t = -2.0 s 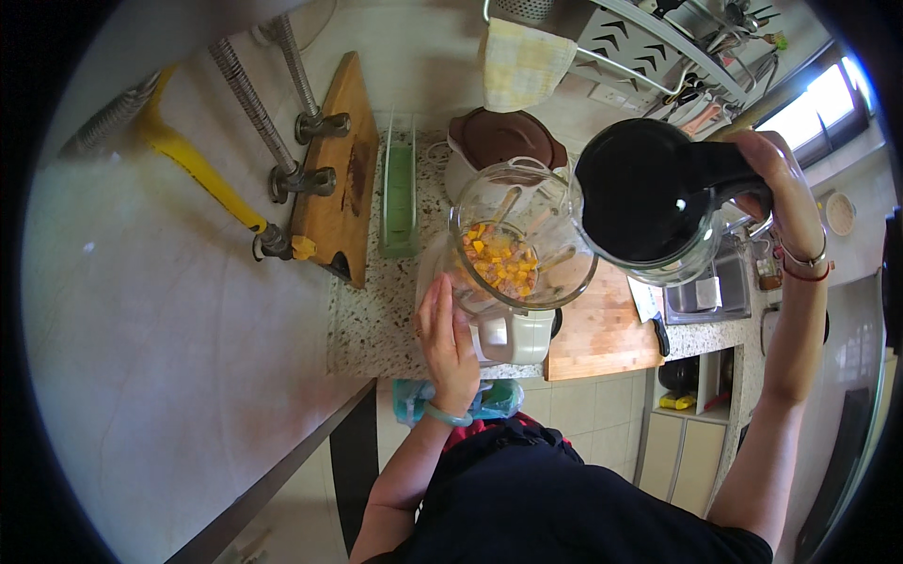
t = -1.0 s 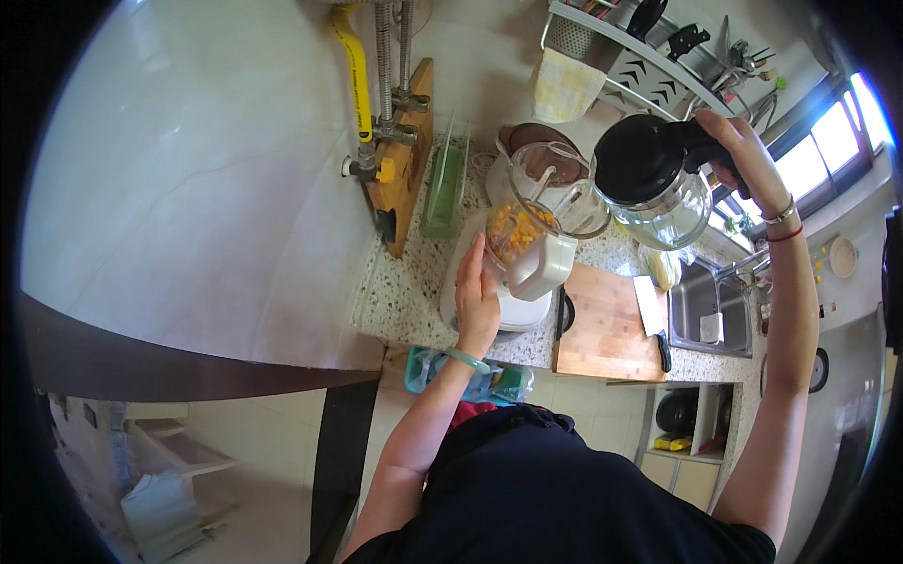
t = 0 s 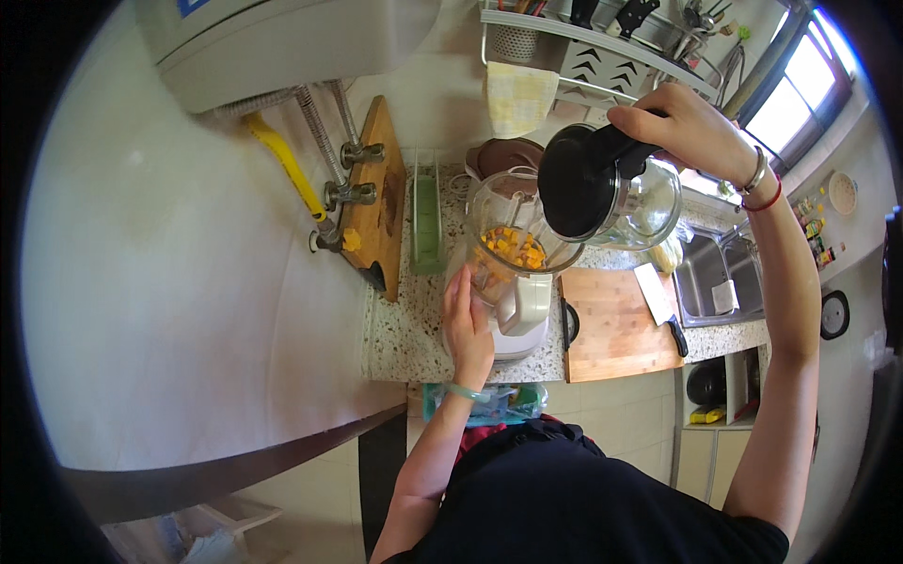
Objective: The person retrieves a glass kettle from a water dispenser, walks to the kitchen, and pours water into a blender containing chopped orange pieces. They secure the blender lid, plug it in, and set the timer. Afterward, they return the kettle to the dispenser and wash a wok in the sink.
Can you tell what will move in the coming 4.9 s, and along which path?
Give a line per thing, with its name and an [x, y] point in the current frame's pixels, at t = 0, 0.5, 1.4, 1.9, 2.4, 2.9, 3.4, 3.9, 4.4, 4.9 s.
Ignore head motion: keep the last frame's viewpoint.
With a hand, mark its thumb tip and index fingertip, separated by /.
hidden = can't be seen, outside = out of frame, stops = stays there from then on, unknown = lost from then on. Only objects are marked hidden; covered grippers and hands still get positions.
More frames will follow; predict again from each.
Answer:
glass kettle with black lid: [610, 189] [622, 177] [670, 252] [654, 267] [645, 256] [641, 263] [618, 285] [610, 290] [621, 284] [621, 284]
left hand: [474, 300]/[467, 266] [444, 287]/[439, 260] [532, 258]/[534, 257] [487, 241]/[483, 240] [524, 232]/[512, 233] [641, 271]/[624, 216] [593, 303]/[577, 287] unknown
right hand: [614, 113]/[652, 149] [704, 104]/[704, 157] [752, 251]/[733, 238] [729, 277]/[717, 266] [714, 269]/[688, 274] [724, 289]/[680, 304] [657, 312]/[640, 323] [642, 319]/[625, 330] [659, 317]/[646, 312] [602, 278]/[596, 245]

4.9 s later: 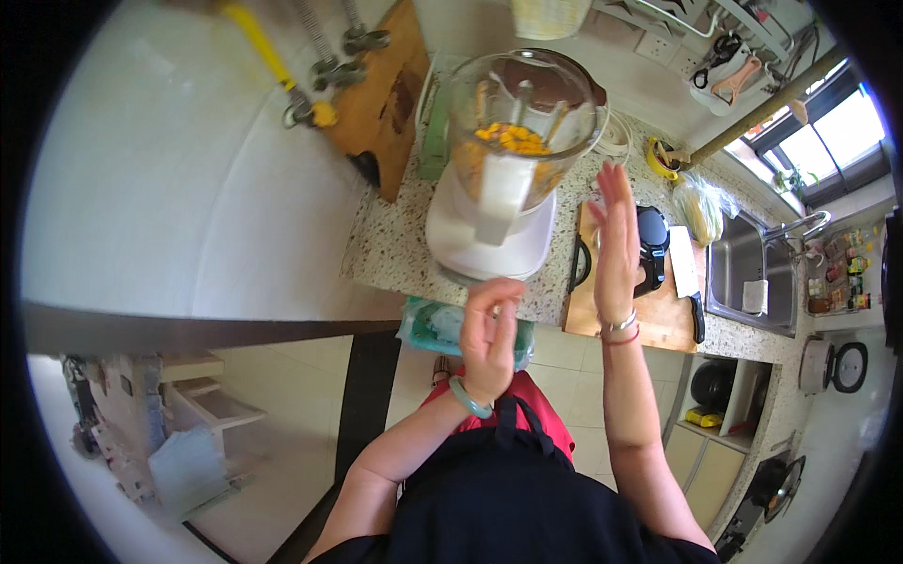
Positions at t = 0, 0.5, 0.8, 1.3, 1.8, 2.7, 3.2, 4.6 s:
white blender lid: [614, 137] [614, 137] [614, 137] [614, 137] [614, 137] [603, 130] [611, 146] [664, 103]
left hand: [509, 306]/[512, 288] [465, 200]/[453, 158] [488, 200]/[475, 155] [473, 210]/[460, 163] [593, 262]/[598, 246] [588, 145]/[577, 143] [596, 150]/[586, 147] [682, 113]/[599, 54]
right hand: [618, 204]/[619, 168] [610, 182]/[588, 160] [604, 182]/[588, 165] [596, 169]/[573, 162] [638, 146]/[638, 145] [597, 160]/[601, 148] [620, 150]/[624, 144] [734, 119]/[702, 89]

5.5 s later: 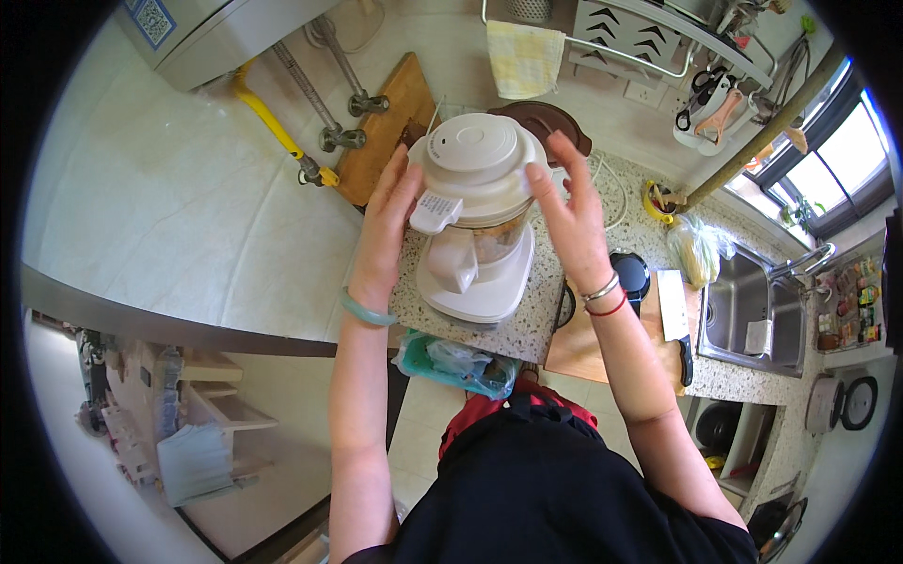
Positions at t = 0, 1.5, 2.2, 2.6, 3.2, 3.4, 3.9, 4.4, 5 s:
white power plug with cord: hidden hidden hidden hidden hidden hidden [605, 223] [608, 229] [628, 145]
left hand: [405, 166]/[409, 148] [378, 173]/[400, 137] [479, 260]/[410, 204] [475, 258]/[427, 219] [498, 289]/[456, 246] [581, 277]/[570, 222] [603, 227]/[599, 220] [603, 229]/[602, 227] [619, 137]/[626, 143]
right hand: [540, 165]/[556, 136] [499, 167]/[523, 118] [464, 176]/[458, 135] [471, 180]/[452, 142] [514, 147]/[485, 104] [610, 135]/[569, 105] [611, 220]/[605, 217] [614, 234]/[613, 216] [634, 156]/[636, 147]

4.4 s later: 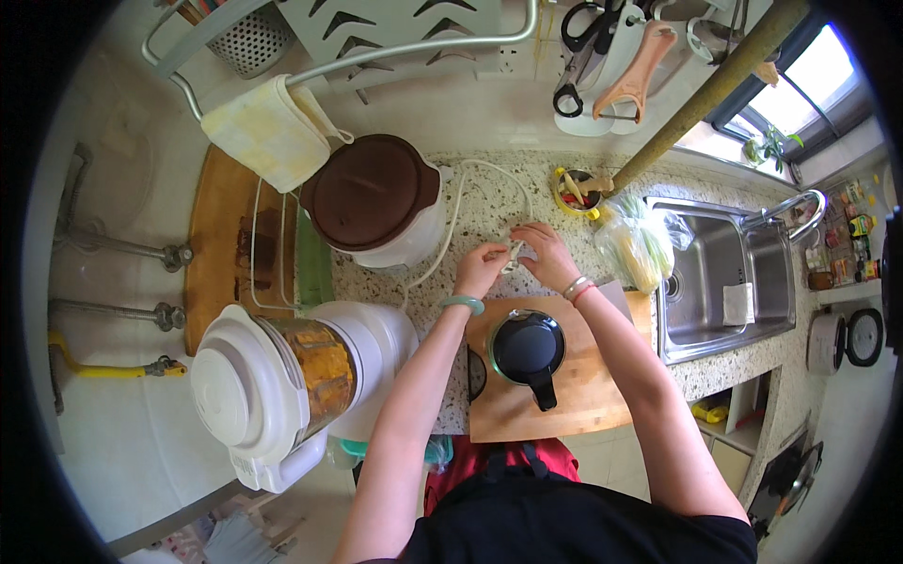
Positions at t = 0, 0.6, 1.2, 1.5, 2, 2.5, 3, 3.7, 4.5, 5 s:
white power plug with cord: [514, 252] [502, 143] [511, 84] [519, 80] [519, 85] [514, 86] hidden hidden hidden [496, 72]
left hand: [506, 254]/[507, 250] [484, 143]/[499, 144] [508, 91]/[505, 92] [512, 89]/[508, 90] [509, 89]/[508, 91] [505, 89]/[504, 90] [507, 89]/[506, 89] [507, 86]/[516, 95] [504, 95]/[497, 100] [489, 143]/[498, 159]
right hand: [523, 257]/[515, 235] [514, 164]/[517, 145] [517, 101]/[515, 102] [518, 98]/[516, 99] [519, 101]/[515, 106] [516, 97]/[511, 105] [517, 94]/[513, 101] [521, 94]/[518, 110] [514, 85]/[514, 94] [515, 153]/[515, 162]

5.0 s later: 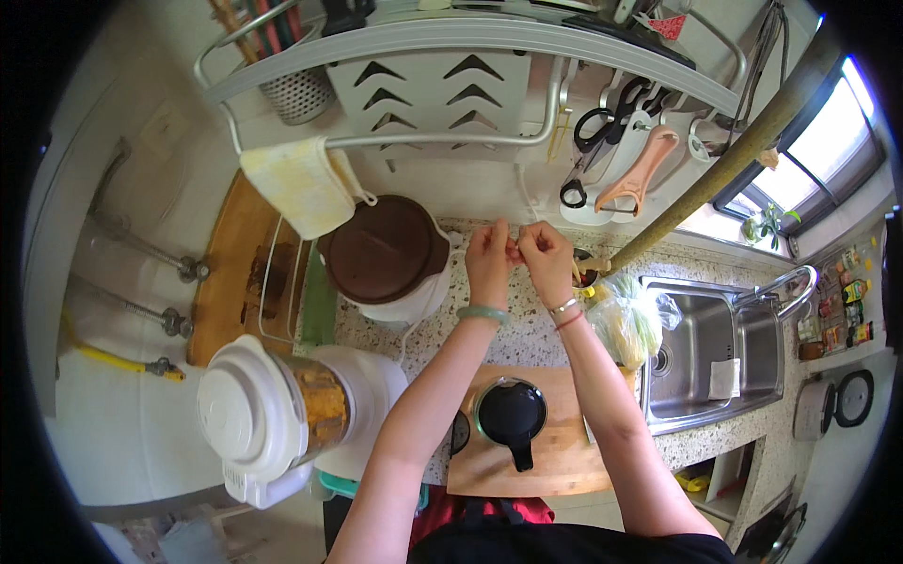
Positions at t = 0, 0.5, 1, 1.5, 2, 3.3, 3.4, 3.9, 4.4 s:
left hand: [499, 220]/[505, 236] [465, 458]/[463, 441] [370, 516]/[369, 514] [369, 491]/[362, 484] [373, 484]/[367, 471] [379, 507]/[378, 501] [385, 514]/[384, 508] [393, 526]/[394, 521] [395, 528]/[396, 524]
right hand: [521, 232]/[520, 240] [471, 445]/[468, 461] [372, 514]/[377, 523] [392, 482]/[398, 483] [388, 485]/[378, 473] [390, 458]/[406, 471] [390, 457]/[407, 468] [387, 454]/[405, 464] [385, 464]/[400, 477]

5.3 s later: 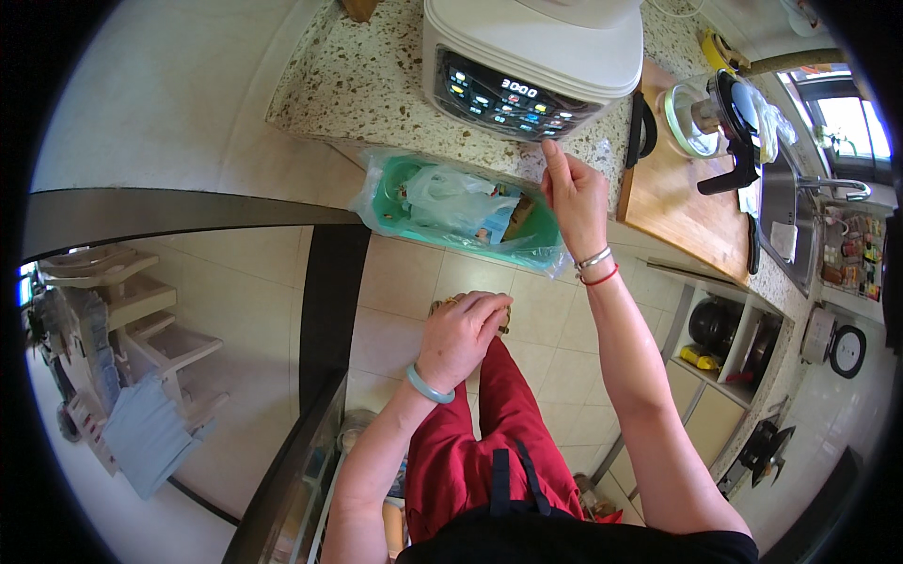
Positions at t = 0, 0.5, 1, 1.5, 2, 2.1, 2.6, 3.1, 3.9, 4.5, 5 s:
glass kettle with black lid: [711, 117] [711, 117] [711, 117] [711, 117] [711, 117] [711, 117] [711, 117] [705, 112] [701, 121] [736, 213] [638, 401]
left hand: [501, 313]/[505, 303] [490, 308]/[499, 300] [486, 315]/[493, 305] [481, 316]/[488, 308] [464, 281]/[471, 263] [466, 242]/[468, 217] [577, 214]/[573, 186] [672, 117]/[638, 100] [657, 108]/[629, 92] [679, 193]/[662, 153] [485, 461]/[505, 326]
right hand: [546, 143]/[544, 188] [519, 161]/[515, 206] [499, 130]/[492, 189] [500, 141]/[491, 199] [501, 223]/[496, 216] [505, 233]/[499, 219] [656, 229]/[623, 206] [706, 171]/[703, 163] [701, 185]/[696, 178] [721, 299]/[716, 279] [636, 444]/[632, 424]

